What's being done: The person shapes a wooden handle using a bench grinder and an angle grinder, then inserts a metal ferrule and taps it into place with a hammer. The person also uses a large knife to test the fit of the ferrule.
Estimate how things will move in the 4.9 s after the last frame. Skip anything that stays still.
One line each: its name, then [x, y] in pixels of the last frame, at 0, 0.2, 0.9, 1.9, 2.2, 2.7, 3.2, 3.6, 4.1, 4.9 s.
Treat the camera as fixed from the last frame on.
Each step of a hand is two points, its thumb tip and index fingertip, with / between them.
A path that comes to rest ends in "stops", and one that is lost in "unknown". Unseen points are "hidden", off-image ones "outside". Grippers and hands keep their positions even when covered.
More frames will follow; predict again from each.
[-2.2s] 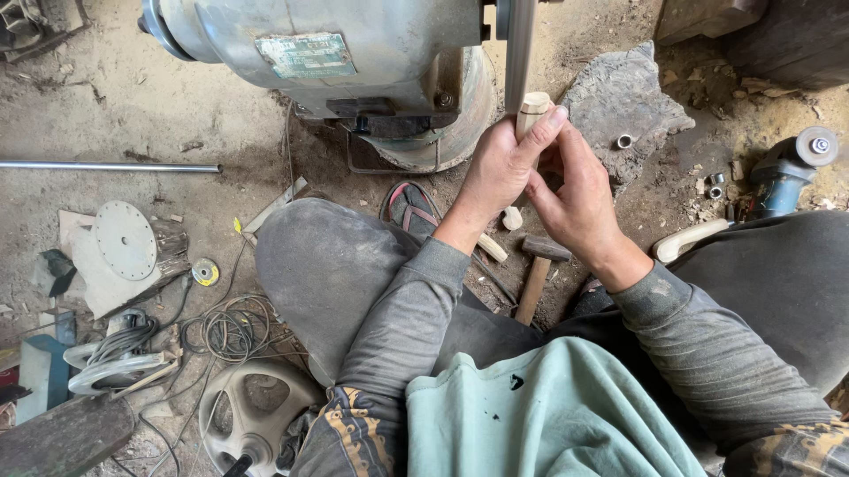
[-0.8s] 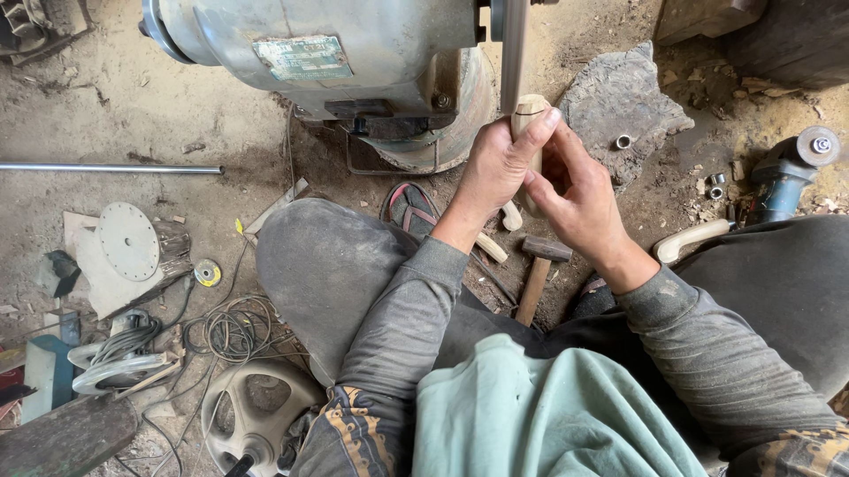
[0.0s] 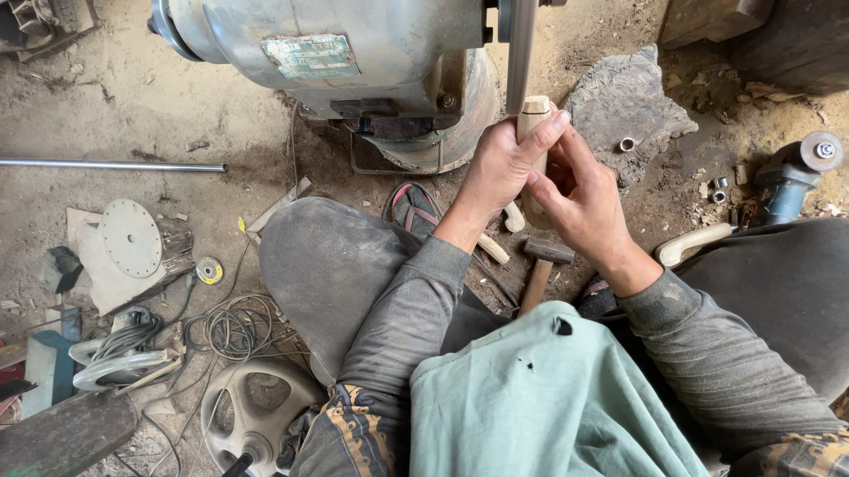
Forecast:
left hand: [559, 121]/[562, 131] [556, 121]/[563, 131] [551, 121]/[559, 131] [545, 120]/[556, 130] [543, 118]/[548, 142] [546, 122]/[557, 133] [548, 121]/[552, 141] [548, 124]/[544, 151] [548, 116]/[562, 138] [553, 118]/[567, 129]
right hand: [531, 176]/[548, 116] [529, 175]/[551, 114] [528, 169]/[543, 116] [519, 170]/[549, 101] [516, 172]/[552, 104] [519, 172]/[547, 105] [520, 173]/[534, 122] [516, 171]/[534, 128] [515, 177]/[540, 109] [524, 181]/[547, 113]

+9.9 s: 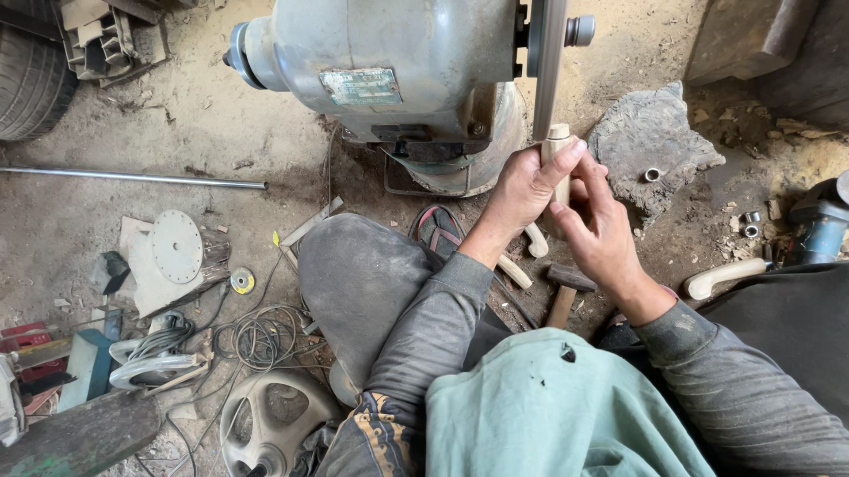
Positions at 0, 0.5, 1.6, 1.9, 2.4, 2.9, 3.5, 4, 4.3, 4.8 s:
pale wooden handle with stepped tip: [557, 175] [554, 175] [557, 174] [552, 179] [555, 178] [555, 172] [622, 165] [634, 109] [633, 114] [594, 164]
left hand: [575, 144]/[591, 163] [582, 147]/[589, 163] [591, 151]/[594, 153] [583, 147]/[592, 155] [586, 150]/[587, 163] [588, 156]/[591, 166] [606, 150]/[623, 132] [598, 115]/[630, 89] [596, 118]/[628, 95] [620, 148]/[604, 144]
right hand: [556, 207]/[577, 141] [543, 209]/[576, 147] [552, 207]/[571, 154] [550, 205]/[579, 141] [547, 209]/[580, 145] [546, 207]/[579, 141] [647, 156]/[635, 145] [666, 68]/[667, 89] [669, 78]/[667, 102] [656, 132]/[651, 124]

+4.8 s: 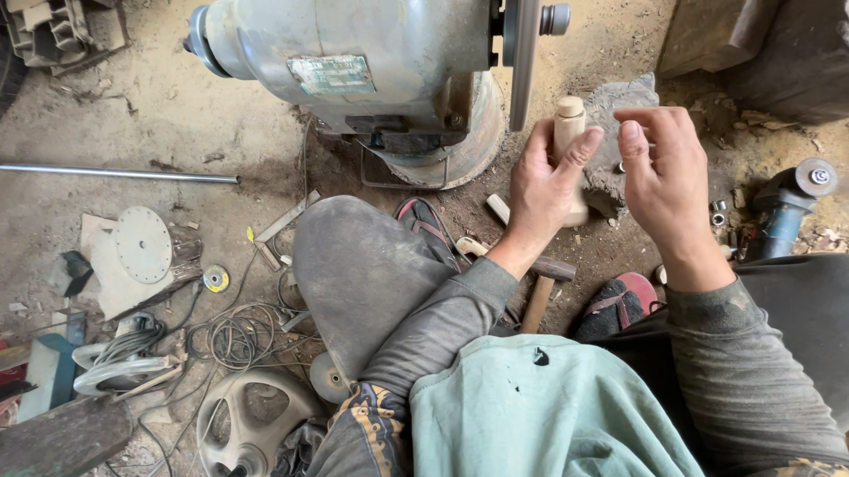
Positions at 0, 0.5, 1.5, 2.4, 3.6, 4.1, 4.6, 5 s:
pale wooden handle with stepped tip: [569, 156] [557, 155] [534, 154] [533, 151] [535, 159] [534, 154] stops
left hand: [594, 140]/[578, 138] [568, 164]/[543, 130] [555, 145]/[540, 137] [553, 145]/[547, 143] [550, 152]/[547, 151] [556, 155]/[549, 162] [549, 151]/[543, 157] [551, 149]/[543, 142]
right hand: [628, 124]/[622, 117] [579, 145]/[567, 127] [536, 143]/[546, 124] [539, 135]/[547, 129] [534, 138]/[541, 125] [534, 148]/[544, 139] [543, 142]/[536, 133] [529, 146]/[547, 130]

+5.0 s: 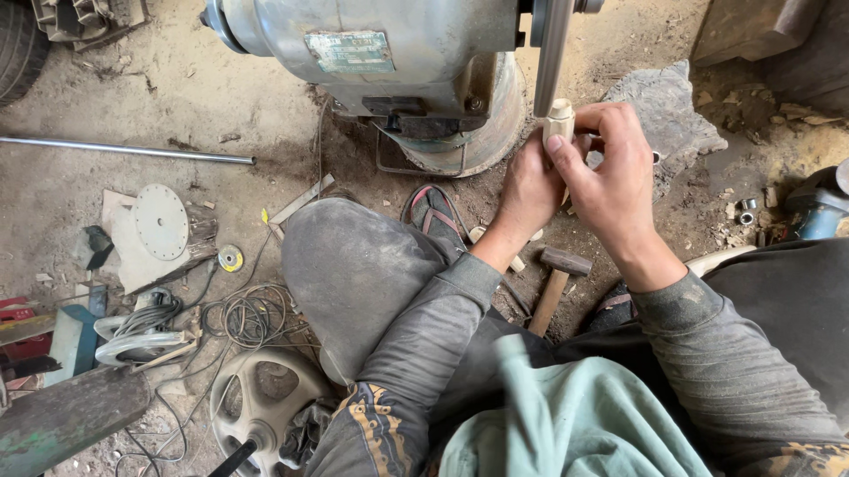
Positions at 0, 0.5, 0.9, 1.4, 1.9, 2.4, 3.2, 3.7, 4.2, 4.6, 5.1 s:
pale wooden handle with stepped tip: [558, 143] [557, 145] [560, 147] [555, 148] [556, 162] [555, 151] [588, 212] [579, 252] [596, 275] [602, 296] [604, 299]
metal ferrule ring: [655, 158] [655, 158] [655, 158] [655, 158] [655, 158] [655, 158] [655, 158] [657, 200] [649, 310] [652, 338] [648, 338]
left hand: [576, 144]/[567, 135] [579, 141]/[571, 138] [583, 138]/[575, 131] [583, 134]/[582, 145] [580, 137]/[575, 150] [579, 141]/[573, 156] [612, 221]/[593, 207] [602, 258]/[579, 241] [614, 289]/[597, 264] [633, 317]/[621, 288] [644, 322]/[627, 293]
right hand: [553, 141]/[573, 125] [576, 132]/[570, 127] [568, 128]/[576, 119] [578, 127]/[582, 112] [561, 187]/[538, 184] [538, 197]/[548, 177] [650, 161]/[661, 150] [658, 206]/[665, 184] [641, 308]/[654, 285] [630, 339]/[645, 309] [639, 341]/[652, 305]

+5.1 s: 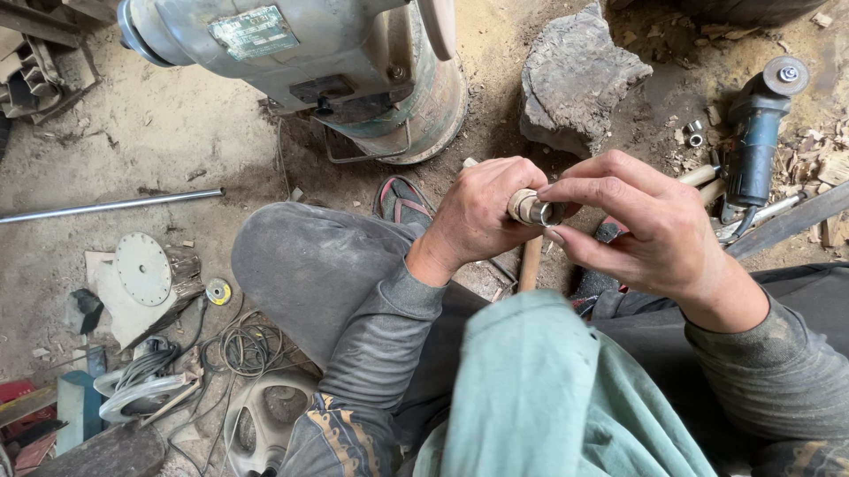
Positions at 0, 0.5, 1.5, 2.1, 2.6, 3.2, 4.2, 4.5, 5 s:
pale wooden handle with stepped tip: [520, 205] [519, 203] [518, 206] [514, 167] [492, 140] [484, 109] [472, 97] [474, 96] [486, 101]
metal ferrule ring: [541, 212] [546, 210] [542, 214] [607, 95] [578, 86] [552, 76] stops
left hand: [563, 218]/[536, 191] [564, 220]/[532, 186] [556, 213]/[530, 189] [544, 172]/[515, 148] [519, 143]/[510, 140] [495, 79]/[493, 98] [476, 66]/[491, 71] [474, 68]/[490, 70] [485, 71]/[501, 65]
right hand: [554, 232]/[549, 188] [550, 228]/[547, 187] [548, 231]/[542, 190] [604, 112]/[607, 91] [571, 89]/[579, 78] [492, 116]/[476, 98] [468, 113]/[481, 99] [470, 115]/[492, 103] [496, 101]/[477, 85]

